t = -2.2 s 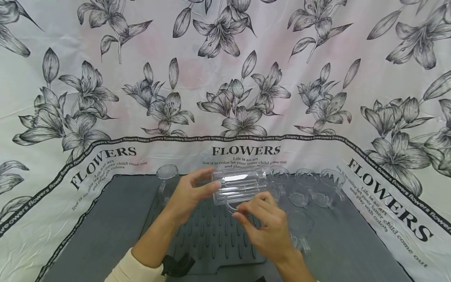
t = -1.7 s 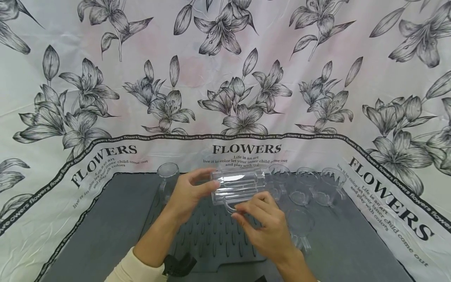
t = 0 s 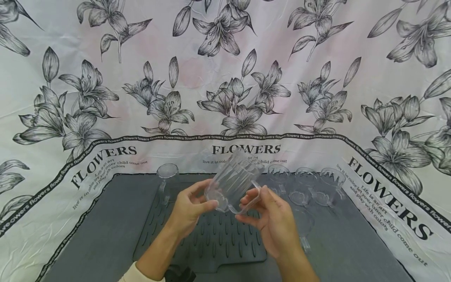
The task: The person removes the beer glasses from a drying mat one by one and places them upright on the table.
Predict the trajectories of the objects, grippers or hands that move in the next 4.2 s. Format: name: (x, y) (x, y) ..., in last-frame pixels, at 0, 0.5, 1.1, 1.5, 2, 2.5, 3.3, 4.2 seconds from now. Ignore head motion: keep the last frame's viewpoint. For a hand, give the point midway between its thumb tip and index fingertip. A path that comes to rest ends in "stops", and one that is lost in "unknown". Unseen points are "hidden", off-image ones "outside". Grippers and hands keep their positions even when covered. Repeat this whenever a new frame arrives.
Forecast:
clear ribbed beer mug: (235, 181) (234, 181) (245, 179) (265, 175) (289, 172) (311, 173) (332, 179) (339, 195)
left hand: (220, 190) (221, 193) (211, 193) (191, 195) (170, 199) (159, 205) (153, 215) (150, 225)
right hand: (257, 191) (253, 197) (260, 199) (280, 194) (305, 190) (324, 192) (346, 198) (353, 215)

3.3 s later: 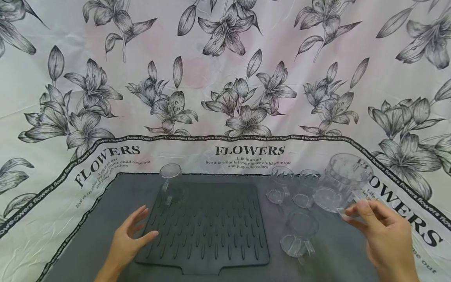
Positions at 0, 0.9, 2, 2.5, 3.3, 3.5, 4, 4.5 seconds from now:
clear ribbed beer mug: (340, 183) (345, 198) (334, 213) (330, 217) (326, 222) (326, 223) (324, 223) (322, 223)
left hand: (156, 216) (152, 226) (155, 239) stops
right hand: (354, 202) (360, 219) (348, 228) (343, 231) (337, 237) (336, 237) (336, 236) (366, 230)

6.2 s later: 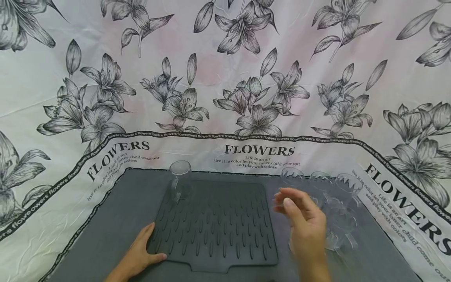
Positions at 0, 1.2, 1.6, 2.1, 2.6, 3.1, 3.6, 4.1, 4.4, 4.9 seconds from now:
clear ribbed beer mug: (180, 179) (180, 179) (180, 179) (180, 179) (180, 179) (181, 178) (180, 177) (181, 178) (184, 177) (193, 173)
right hand: (285, 194) (218, 180) (201, 181) (186, 182) (179, 185) (178, 187) (174, 188) (180, 189) (183, 189) (195, 190)

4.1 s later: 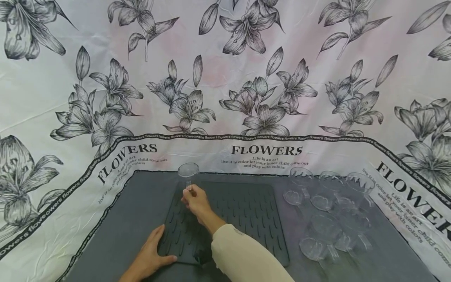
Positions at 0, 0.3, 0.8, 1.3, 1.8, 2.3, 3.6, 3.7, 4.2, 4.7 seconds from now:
clear ribbed beer mug: (189, 179) (192, 179) (201, 175) (222, 174) (241, 174) (249, 179) (273, 181) (273, 181) (268, 186) (262, 187)
right hand: (188, 191) (191, 191) (203, 191) (220, 194) (239, 198) (262, 198) (265, 207) (265, 207) (259, 210) (256, 215)

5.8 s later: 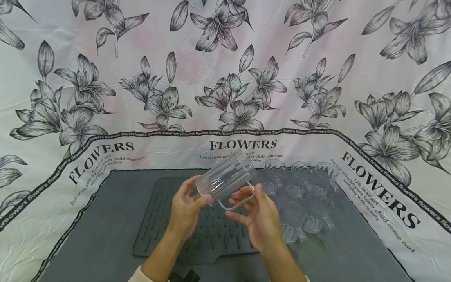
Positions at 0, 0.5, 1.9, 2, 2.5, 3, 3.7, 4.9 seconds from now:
clear ribbed beer mug: (224, 177) (225, 182) (300, 169) (307, 169) (330, 169) (345, 174) (361, 189) hidden
left hand: (210, 186) (216, 195) (163, 204) (158, 205) (152, 214) (151, 228) (154, 233) unknown
right hand: (253, 188) (246, 191) (315, 184) (322, 184) (346, 183) (361, 187) (375, 199) unknown

